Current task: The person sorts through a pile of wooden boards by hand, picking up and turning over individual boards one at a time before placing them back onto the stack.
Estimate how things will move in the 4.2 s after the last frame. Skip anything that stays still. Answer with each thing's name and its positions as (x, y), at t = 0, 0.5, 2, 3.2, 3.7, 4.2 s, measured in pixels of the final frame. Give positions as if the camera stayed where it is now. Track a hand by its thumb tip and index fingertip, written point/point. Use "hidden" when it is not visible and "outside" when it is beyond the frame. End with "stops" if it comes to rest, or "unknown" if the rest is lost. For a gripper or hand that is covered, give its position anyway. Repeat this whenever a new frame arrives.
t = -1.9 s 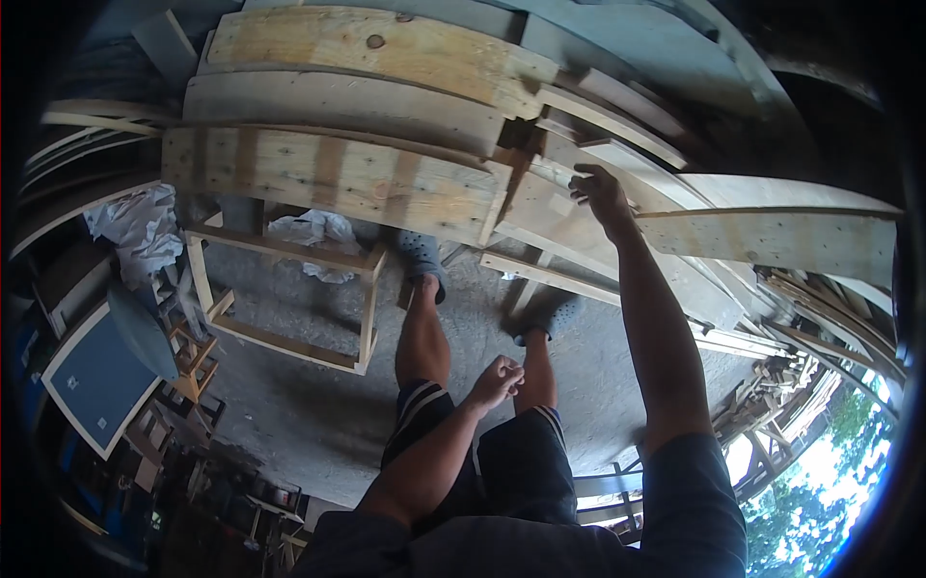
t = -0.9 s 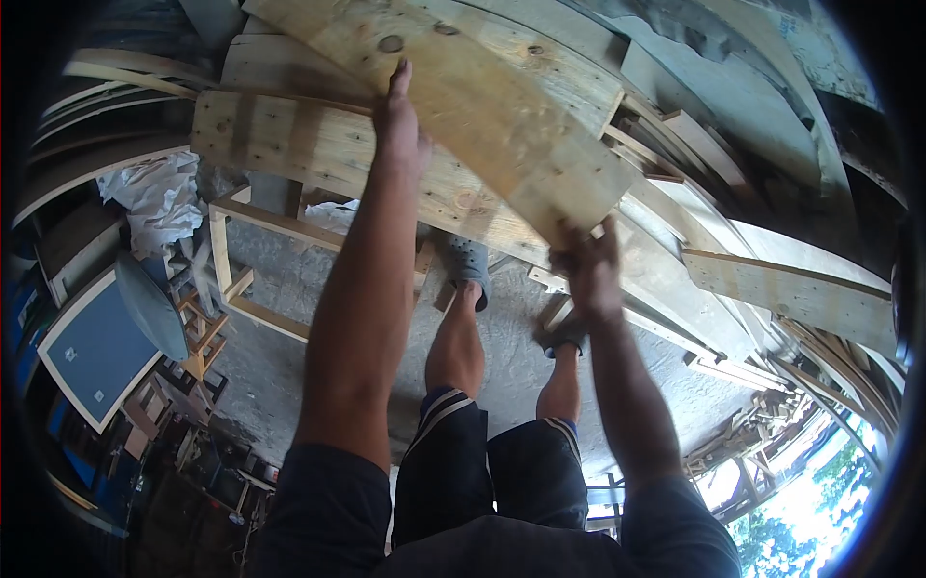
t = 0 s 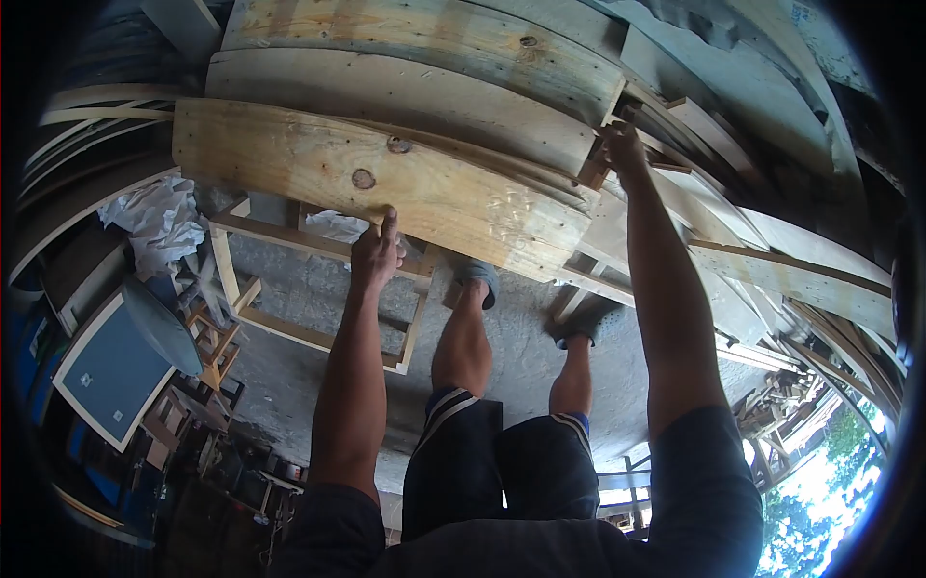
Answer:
grey-stained wooden board with orange grain: (434, 32) (429, 35) (354, 31) (421, 190) (413, 184) (413, 184)
pale striped wooden board with nail holes: hidden hidden hidden (460, 34) (448, 44) (488, 40)
left hand: (395, 209)/(391, 234) (389, 204)/(390, 221) (274, 132)/(311, 128) (400, 215)/(385, 200) (394, 220)/(397, 233) (391, 203)/(398, 221)
right hand: (603, 128)/(607, 128) (585, 93)/(602, 107) (586, 125)/(624, 83) (636, 163)/(641, 153) (599, 89)/(614, 86) (656, 119)/(663, 104)

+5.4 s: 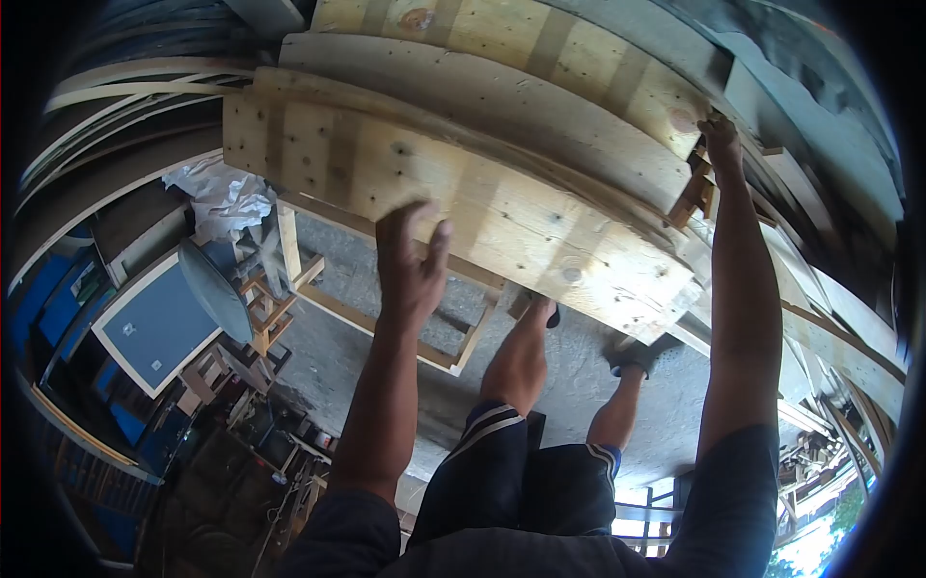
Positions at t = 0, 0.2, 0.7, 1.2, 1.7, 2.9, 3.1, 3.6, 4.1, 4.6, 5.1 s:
wooden board with a large round knot at each end: (535, 36) (535, 36) (528, 35) (809, 170) (735, 340) (701, 404) (690, 395) (603, 359) (496, 195) (477, 203) (477, 203)
left hand: (461, 227)/(436, 208) (499, 218)/(470, 155) (502, 219)/(475, 153) (517, 134)/(523, 121) (706, 354)/(712, 313) (725, 486)/(733, 458) (715, 479)/(721, 452) (609, 436)/(619, 407) (382, 223)/(359, 209) (486, 159)/(476, 125) (487, 159)/(473, 128)
right hand: (699, 122)/(710, 116) (688, 105)/(700, 100) (704, 111)/(704, 105) unknown

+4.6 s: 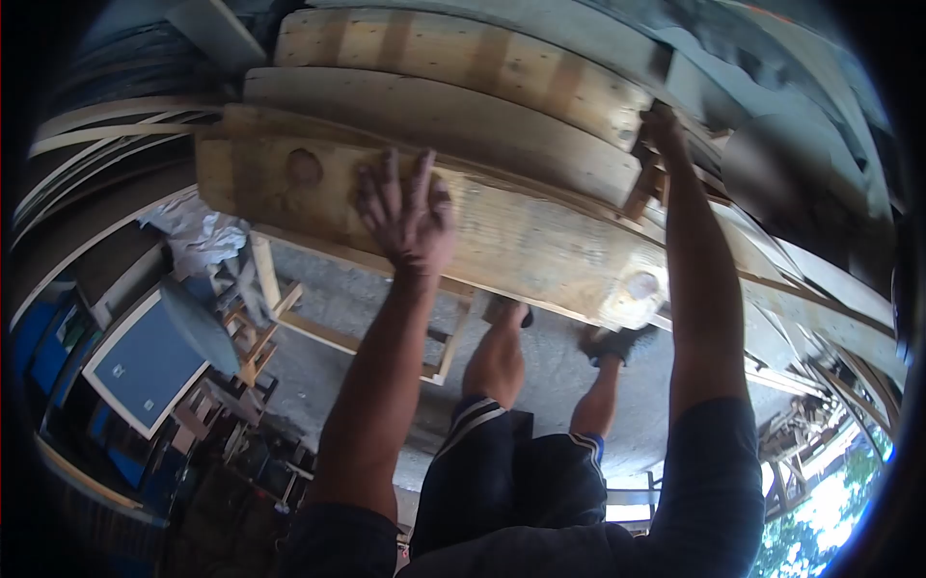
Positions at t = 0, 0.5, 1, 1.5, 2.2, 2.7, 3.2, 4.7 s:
wooden board with an orange streak and clipped corners: (477, 55) (477, 55) (469, 60) (583, 163) (467, 201) (439, 222) stops
pale wooden board with grey smudges: hidden hidden hidden (510, 60) (510, 60) (510, 60) (510, 60) (800, 194)
left hand: (439, 185)/(428, 154) (440, 185)/(425, 156) (441, 184)/(426, 156) (439, 181)/(420, 151) (451, 282)/(439, 237) (374, 274)/(372, 266) (462, 160)/(450, 144) (460, 165)/(447, 158)
right hand: (636, 119)/(643, 116) (623, 104)/(649, 95) (631, 129)/(643, 114) (745, 336)/(777, 319) (708, 404)/(742, 348) (666, 329)/(694, 295) (643, 125)/(650, 113) unknown

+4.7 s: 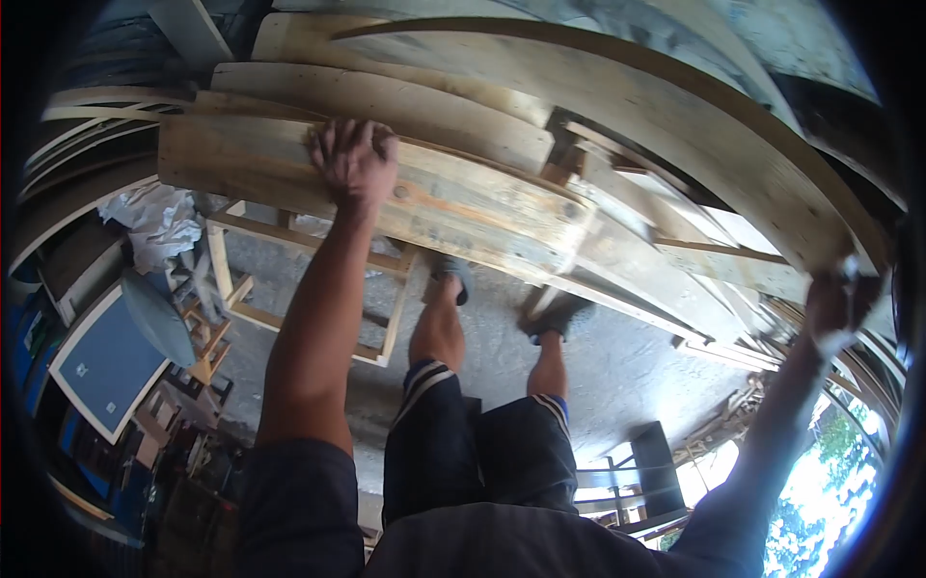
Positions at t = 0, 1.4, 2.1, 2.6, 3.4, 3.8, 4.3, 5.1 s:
pale wooden board with grey smudges: (666, 116) (832, 329) stops
yellow wooden board with pale bands: (391, 58) (391, 58) (391, 58) (391, 58) (401, 47) (383, 50) (857, 399) (784, 394)
right hand: (847, 267)/(871, 246) (615, 144)/(615, 131) (540, 100)/(560, 90) (543, 97)/(561, 85) (535, 89)/(554, 84) (544, 112)/(552, 98) unknown

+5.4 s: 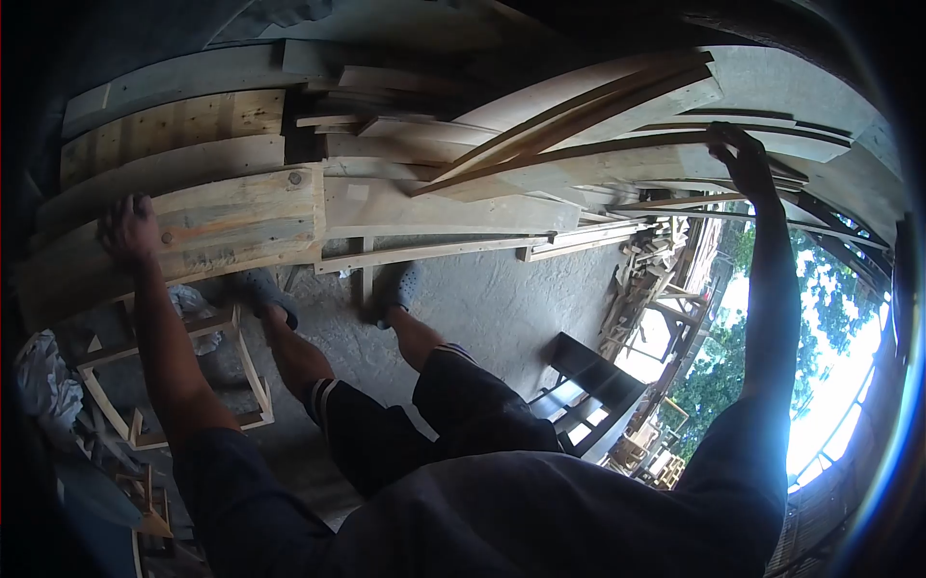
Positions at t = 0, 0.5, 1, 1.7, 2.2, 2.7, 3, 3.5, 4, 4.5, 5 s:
yellow wooden board with pale bands: (579, 169) (565, 128) (622, 215) stops
brown-striped wooden board with many nail holes: (174, 123) (174, 123) (174, 123) (164, 133) (153, 150) (160, 153) (160, 135) (164, 123) (727, 109) (663, 280) (652, 271)
left hand: (139, 197)/(129, 197) (142, 198)/(132, 199) (140, 197)/(135, 200) (139, 197)/(136, 196) (138, 196)/(136, 195) (139, 197)/(138, 197) (141, 199)/(138, 202) (137, 195)/(135, 197) (289, 235)/(286, 229) (635, 248)/(607, 223) (761, 420)/(753, 369)
right hand: (717, 150)/(715, 127) (590, 82)/(575, 75) (275, 116)/(266, 118) (269, 107)/(272, 96) (265, 129)/(261, 113) (269, 127)/(272, 118) (265, 116)/(270, 106) (257, 87)/(262, 71) (845, 189)/(841, 169) (744, 363)/(735, 351) (669, 372)/(657, 361)

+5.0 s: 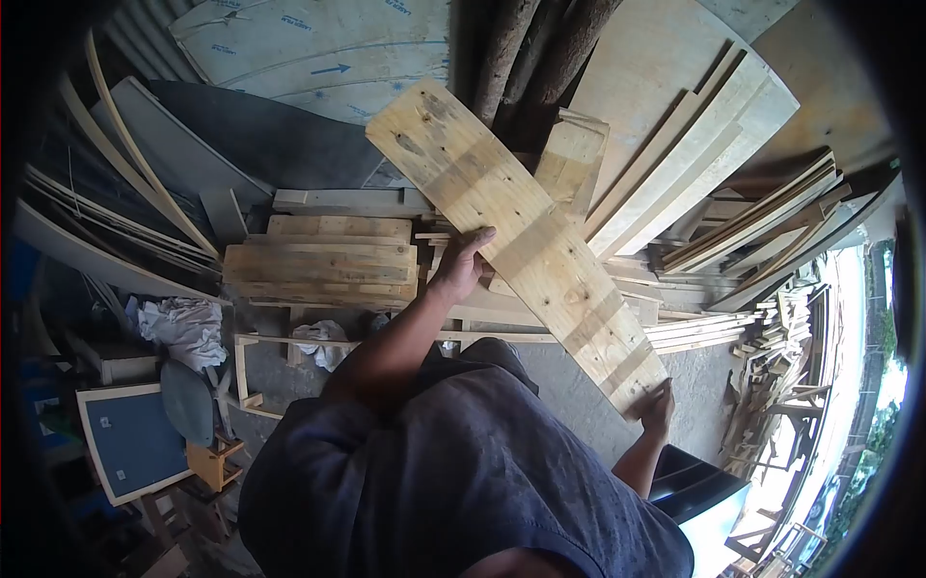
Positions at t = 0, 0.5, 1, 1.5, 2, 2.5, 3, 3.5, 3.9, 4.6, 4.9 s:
brown-striped wooden board with many nail holes: (524, 238) (615, 289) (549, 264) (556, 210) (542, 205) (541, 224) (546, 222) (543, 229) stops
left hand: (493, 231)/(501, 220) (467, 282)/(468, 291) (359, 354)/(361, 359) (402, 386)/(404, 387) (387, 444)/(389, 444) (400, 418)/(403, 419) (385, 430)/(388, 430) (401, 440)/(405, 442) (357, 342)/(361, 344) (314, 270)/(309, 284) (313, 270)/(308, 284)
right hand: (671, 380)/(657, 373) (801, 369)/(806, 351) (568, 227)/(572, 207) (567, 157)/(566, 139) (566, 147)/(571, 111) (573, 178)/(578, 137) (591, 167)/(590, 130) (528, 222)/(530, 206) (447, 296)/(448, 293) (394, 268)/(409, 268) (393, 272)/(403, 275)

